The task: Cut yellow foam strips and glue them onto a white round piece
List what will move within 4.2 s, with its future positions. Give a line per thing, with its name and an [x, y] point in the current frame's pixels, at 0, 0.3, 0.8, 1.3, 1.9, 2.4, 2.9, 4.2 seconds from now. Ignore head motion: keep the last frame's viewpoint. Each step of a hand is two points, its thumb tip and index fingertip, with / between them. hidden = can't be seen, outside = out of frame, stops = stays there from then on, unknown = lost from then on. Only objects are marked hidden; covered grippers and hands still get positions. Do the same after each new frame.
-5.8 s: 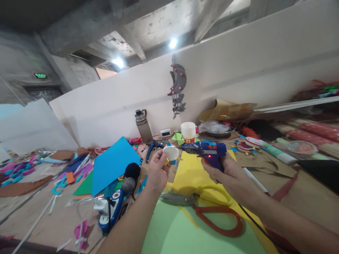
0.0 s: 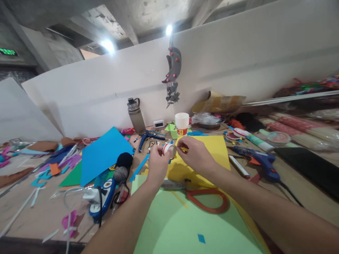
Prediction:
left hand: [171, 148]/[166, 150] [173, 148]/[167, 150] [174, 148]/[167, 150] [169, 148]/[165, 143] stops
right hand: [180, 147]/[180, 149] [180, 147]/[181, 149] [179, 147]/[179, 146] [175, 149]/[175, 143] stops

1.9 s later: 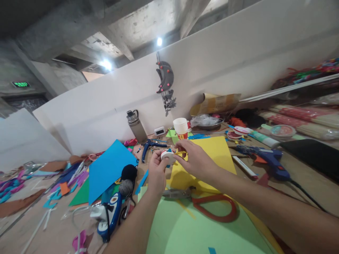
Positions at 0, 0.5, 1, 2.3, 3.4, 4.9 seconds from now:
left hand: [170, 157]/[165, 152] [171, 156]/[167, 152] [172, 156]/[167, 153] [170, 156]/[166, 152] [178, 161]/[171, 156] [171, 156]/[165, 151]
right hand: [175, 155]/[175, 150] [177, 153]/[176, 148] [178, 154]/[176, 148] [175, 151]/[175, 150] [183, 151]/[183, 152] [178, 154]/[174, 148]

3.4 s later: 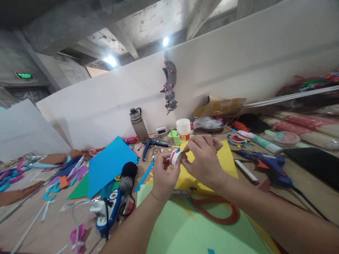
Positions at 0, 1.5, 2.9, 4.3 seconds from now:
white round piece: [175, 157] [167, 155] [165, 154] [159, 152]
left hand: [181, 161]/[174, 155] [174, 155]/[167, 150] [173, 157]/[168, 152] [164, 154]/[163, 151]
right hand: [186, 151]/[186, 152] [181, 154]/[177, 148] [177, 154]/[178, 155] [182, 150]/[183, 153]

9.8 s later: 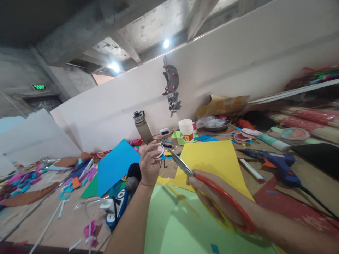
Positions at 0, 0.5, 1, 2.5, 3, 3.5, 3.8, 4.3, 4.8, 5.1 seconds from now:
white round piece: [159, 150] [159, 151] [160, 151] [160, 151] [160, 151] [158, 151] [158, 153] [161, 158] stops
scissors with red and yellow handles: [195, 178] [195, 178] [195, 178] [195, 179] [195, 179] [198, 175] [200, 171] [202, 176] stops
right hand: [188, 176]/[199, 188] [188, 176]/[198, 189] [189, 174]/[200, 188] [190, 175]/[199, 190] [190, 174]/[200, 188] [188, 178]/[190, 176] [193, 173]/[192, 168] [193, 177]/[199, 181] stops

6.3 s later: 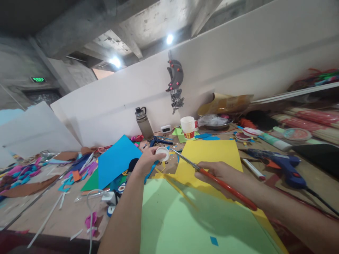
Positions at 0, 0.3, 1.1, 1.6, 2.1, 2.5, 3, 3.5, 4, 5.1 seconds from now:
white round piece: [163, 154] [161, 150] [169, 148] [177, 149] [170, 152] [168, 151] [168, 153] [175, 157] [171, 151] [168, 150]
scissors with red and yellow handles: [203, 171] [203, 167] [216, 164] stops
left hand: [167, 154]/[168, 151] [165, 150]/[164, 146] [169, 151]/[173, 143] [180, 158]/[173, 136] [175, 152]/[171, 147] [171, 149]/[167, 146] [169, 154]/[167, 146] [176, 158]/[170, 153] [173, 150]/[169, 145] [169, 150]/[166, 146]
right hand: [192, 175]/[198, 178] [195, 168]/[199, 170] [180, 156]/[179, 157] [180, 152]/[184, 153] [185, 154]/[183, 153] [186, 174]/[183, 175] [187, 170]/[181, 170] [193, 154]/[188, 154] [191, 174]/[186, 178] unknown

